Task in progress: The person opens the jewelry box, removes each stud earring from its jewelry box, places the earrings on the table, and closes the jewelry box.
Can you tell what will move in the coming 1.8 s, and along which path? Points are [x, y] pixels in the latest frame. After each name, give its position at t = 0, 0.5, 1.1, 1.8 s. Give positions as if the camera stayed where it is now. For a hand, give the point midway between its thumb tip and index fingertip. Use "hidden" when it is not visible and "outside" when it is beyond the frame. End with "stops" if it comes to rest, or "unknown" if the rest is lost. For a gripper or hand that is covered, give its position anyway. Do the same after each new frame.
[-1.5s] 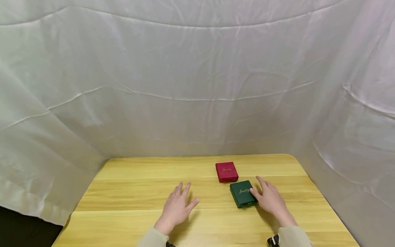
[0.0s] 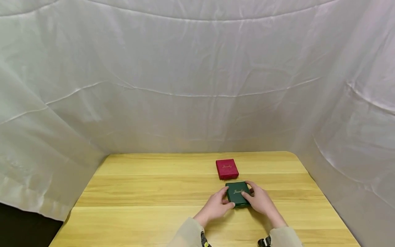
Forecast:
green jewelry box lid with gold lettering: [239, 193] [236, 194] [225, 195] [206, 200]
green jewelry box base with black lining: [239, 197] [236, 198] [225, 200] [206, 204]
left hand: [233, 195] [229, 194] [217, 194] [198, 200]
right hand: [245, 187] [243, 188] [231, 192] [213, 197]

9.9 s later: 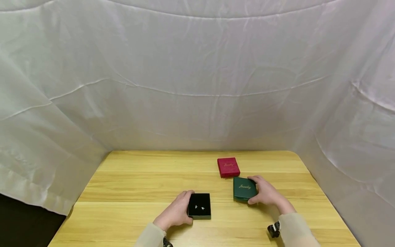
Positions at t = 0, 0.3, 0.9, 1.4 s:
right hand: [249, 189] [250, 187] [250, 186] [246, 181]

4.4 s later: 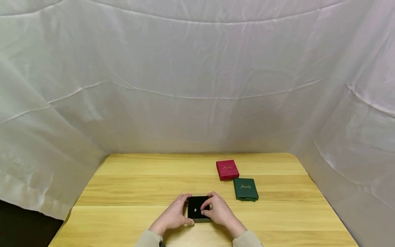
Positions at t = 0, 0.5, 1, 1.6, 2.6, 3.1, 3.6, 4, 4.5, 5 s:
small star stud earring: [202, 211] [202, 212] [202, 212] [203, 213] [243, 205] [256, 207] [261, 210] stops
right hand: [202, 212] [202, 213] [203, 213] [204, 212] [244, 205] [258, 208] [262, 209] [262, 210] [259, 200] [222, 199]

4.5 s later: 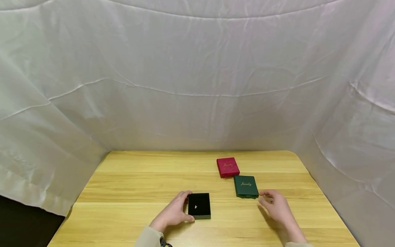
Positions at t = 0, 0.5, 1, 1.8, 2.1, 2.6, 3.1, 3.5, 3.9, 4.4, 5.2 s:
small star stud earring: [196, 207] [196, 207] [196, 207] [196, 207] [196, 207] [196, 207] [196, 207] [196, 207] [197, 208] [197, 210] [216, 203]
right hand: [259, 197] [222, 197] [203, 201] [197, 206] [197, 207] [196, 207] [196, 207] [197, 208] [198, 209] [199, 210] [216, 202]

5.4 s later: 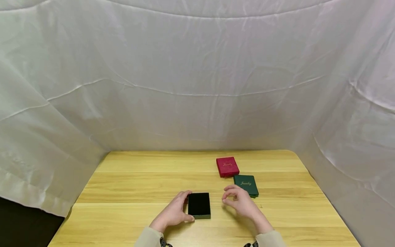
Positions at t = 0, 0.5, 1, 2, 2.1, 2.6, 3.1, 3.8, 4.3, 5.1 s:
small star stud earring: [223, 201] [251, 196] [265, 203] [266, 207] [266, 207] [267, 208] hidden hidden hidden hidden
right hand: [224, 200] [253, 196] [266, 203] [268, 206] [268, 206] [267, 201] [256, 189] [250, 186] stops

